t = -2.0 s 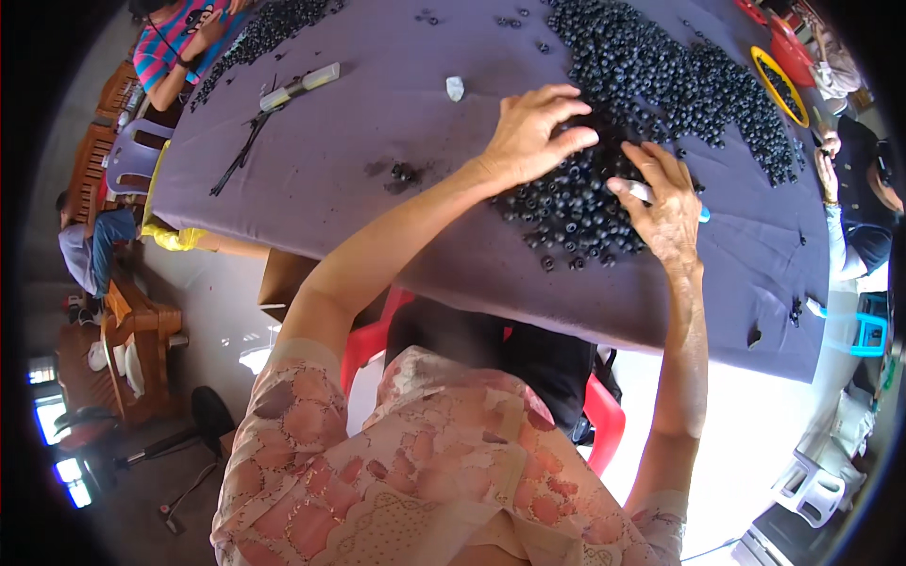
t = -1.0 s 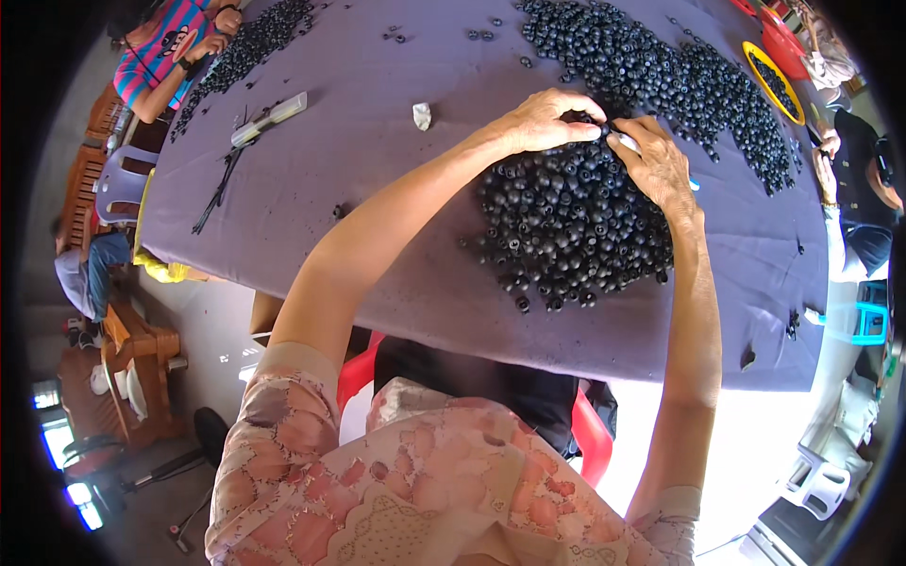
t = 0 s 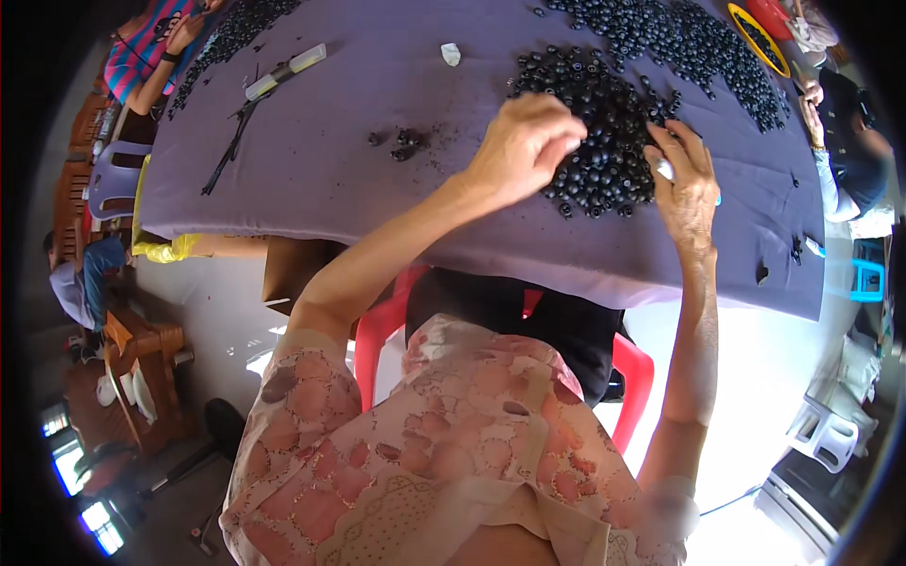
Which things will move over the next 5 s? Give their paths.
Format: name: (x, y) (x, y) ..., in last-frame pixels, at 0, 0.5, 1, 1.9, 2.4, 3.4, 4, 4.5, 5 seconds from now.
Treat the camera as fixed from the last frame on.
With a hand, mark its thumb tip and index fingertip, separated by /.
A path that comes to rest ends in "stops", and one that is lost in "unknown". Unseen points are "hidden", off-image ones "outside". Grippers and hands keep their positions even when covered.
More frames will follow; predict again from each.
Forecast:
small white and blue craft knife: (679, 178) (676, 220) (648, 245) (630, 264) (616, 275) (566, 304) (570, 291) (574, 288) (573, 275)
round black bead: hidden hidden hidden (584, 232) (547, 233) (542, 266) (547, 264) (550, 263) (551, 243)
left hand: (572, 139)/(577, 139) (558, 221)/(560, 211) (553, 199)/(562, 192) (572, 239)/(593, 222) (530, 228)/(555, 216) (521, 264)/(547, 241) (527, 262)/(552, 246) (529, 262)/(557, 243) (545, 245)/(556, 218)
right hand: (653, 152)/(652, 130) (656, 190)/(655, 173) (620, 219)/(621, 210) (593, 240)/(590, 231) (626, 259)/(617, 218) (554, 303)/(565, 275) (553, 290)/(571, 266) (560, 286)/(573, 262) (558, 272)/(571, 247)

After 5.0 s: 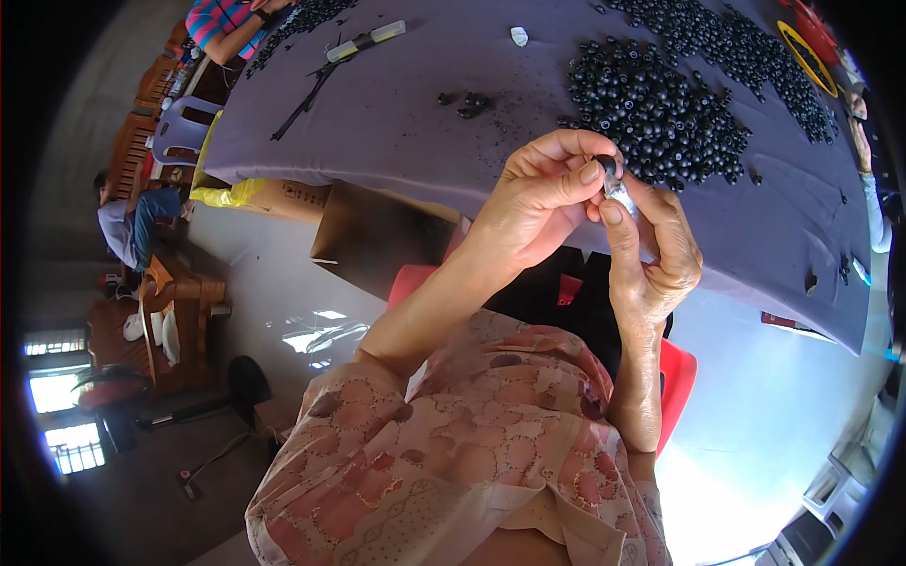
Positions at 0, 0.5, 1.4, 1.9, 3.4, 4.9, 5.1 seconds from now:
left hand: (597, 168)/(608, 143) (593, 172)/(602, 144) (593, 179)/(589, 157) (587, 174)/(595, 149) (589, 178)/(588, 158) (588, 174)/(591, 150) (590, 178)/(593, 150)

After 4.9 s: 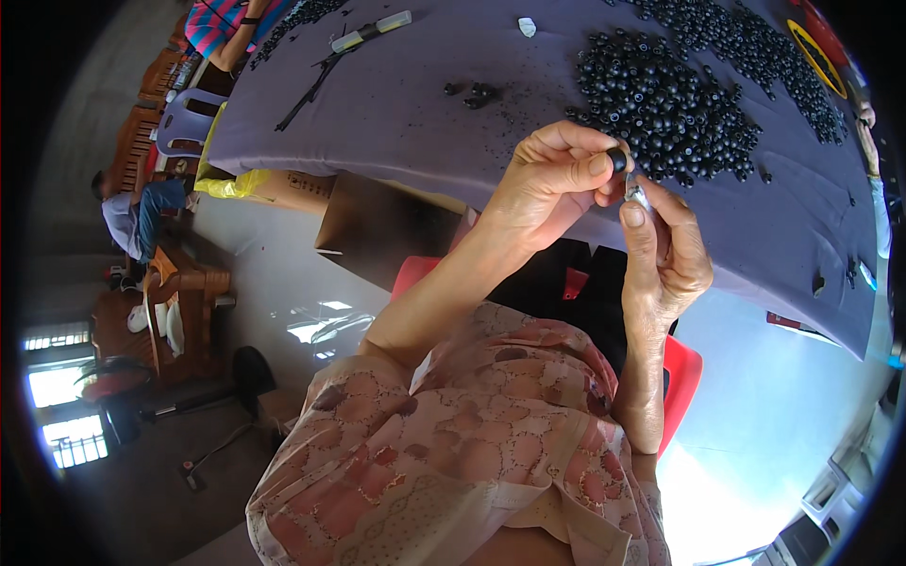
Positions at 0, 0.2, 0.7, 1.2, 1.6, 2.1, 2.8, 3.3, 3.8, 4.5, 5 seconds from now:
small white and blue craft knife: (640, 205) (636, 205) (641, 204) (646, 203) (628, 203) (626, 199) (608, 205) (607, 202) (602, 195) (602, 192) (611, 190)
round black bead: (614, 160) (616, 163) (616, 167) (622, 171) (602, 168) (586, 162) (589, 162) (587, 161) (584, 158) (582, 155) (592, 162)
left hand: (596, 166)/(599, 142) (599, 171)/(602, 143) (600, 173)/(603, 149) (603, 169)/(610, 152) (581, 167)/(591, 156) (566, 162)/(575, 144) (571, 162)/(580, 143) (566, 166)/(580, 145) (571, 162)/(573, 143) (569, 162)/(571, 143) (578, 162)/(578, 147)

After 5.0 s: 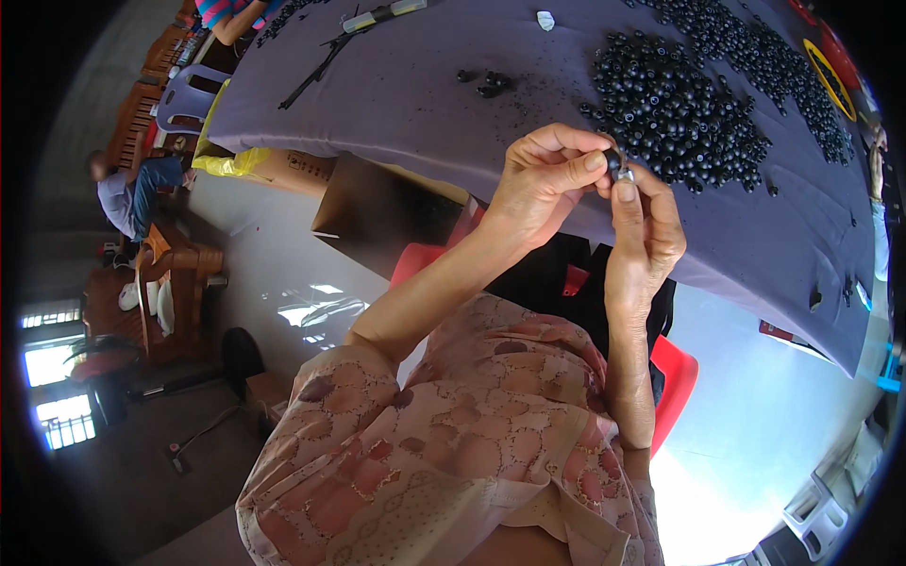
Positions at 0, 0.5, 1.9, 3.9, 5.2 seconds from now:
small white and blue craft knife: (626, 190) (630, 203) (619, 225) (629, 215) (625, 204)
round black bead: (610, 160) (606, 163) (464, 70) hidden hidden
left hand: (596, 159)/(598, 143) (584, 161)/(600, 147) (463, 81)/(461, 71) (599, 175)/(612, 153) (600, 176)/(603, 153)
right hand: (628, 178)/(623, 162) (618, 166)/(620, 166) (610, 195)/(611, 182) (622, 219)/(632, 193) (619, 203)/(624, 183)

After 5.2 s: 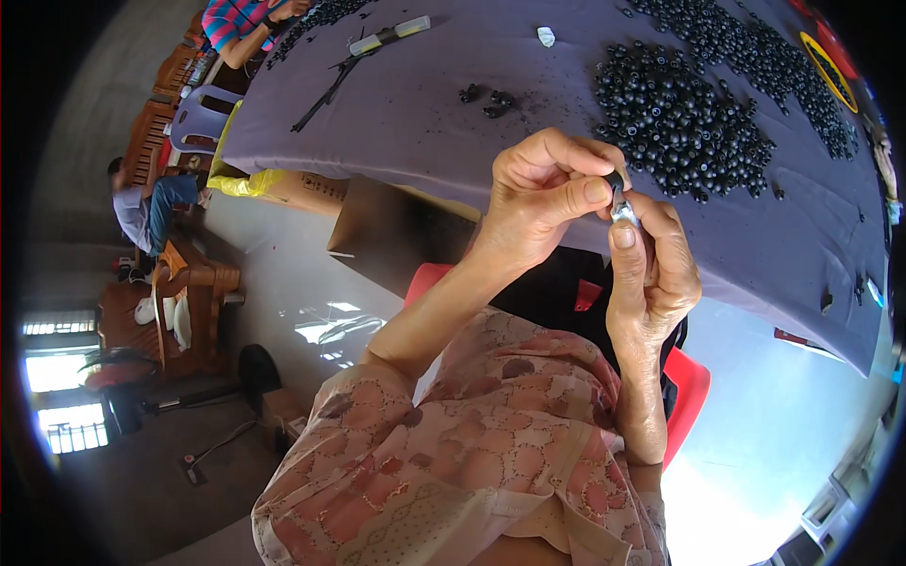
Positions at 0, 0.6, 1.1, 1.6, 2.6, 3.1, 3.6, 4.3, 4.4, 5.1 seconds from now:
small white and blue craft knife: (626, 221) (626, 205) (627, 216) (623, 216) (648, 220) (636, 222) (633, 235) (640, 229) (648, 221) (649, 221)
round black bead: (613, 183) (613, 181) (607, 172) (612, 178) (617, 194) (608, 182) (499, 98) hidden hidden hidden
round black bead: hidden hidden hidden hidden hidden hidden hidden hidden (605, 126) (629, 177)
left hand: (599, 194)/(600, 171) (604, 186)/(600, 169) (592, 180)/(593, 159) (600, 187)/(601, 163) (611, 201)/(613, 183) (592, 187)/(596, 169) (494, 97)/(505, 92) (592, 123)/(602, 111) (599, 128)/(612, 111) (608, 173)/(617, 148)
right hand: (620, 220)/(624, 199) (625, 207)/(623, 188) (629, 220)/(623, 200) (621, 219)/(626, 198) (632, 186)/(630, 200) (617, 192)/(619, 187) (617, 204)/(618, 199) (620, 205)/(622, 200) (625, 199)/(629, 193) (644, 220)/(649, 188)

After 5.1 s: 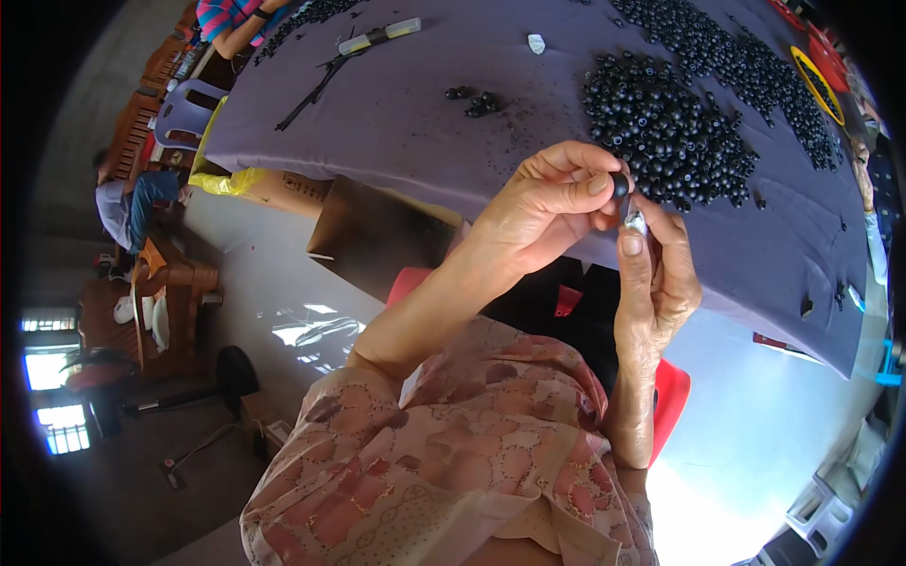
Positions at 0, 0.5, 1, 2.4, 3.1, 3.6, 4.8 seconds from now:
small white and blue craft knife: (636, 229) (628, 233) (627, 230) (623, 221) (619, 212) (612, 202) (639, 208)
round black bead: (617, 185) (618, 188) (618, 188) (613, 184) (606, 178) (601, 171) (607, 179)
left hand: (598, 181)/(607, 157) (598, 187)/(615, 167) (599, 185)/(613, 164) (596, 180)/(608, 165) (587, 180)/(593, 160) (586, 169)/(587, 155) (588, 171)/(600, 160)
right hand: (630, 228)/(637, 197) (617, 232)/(631, 204) (618, 229)/(629, 203) (613, 220)/(624, 199) (608, 210)/(616, 192) (608, 203)/(612, 186) (628, 199)/(637, 182)

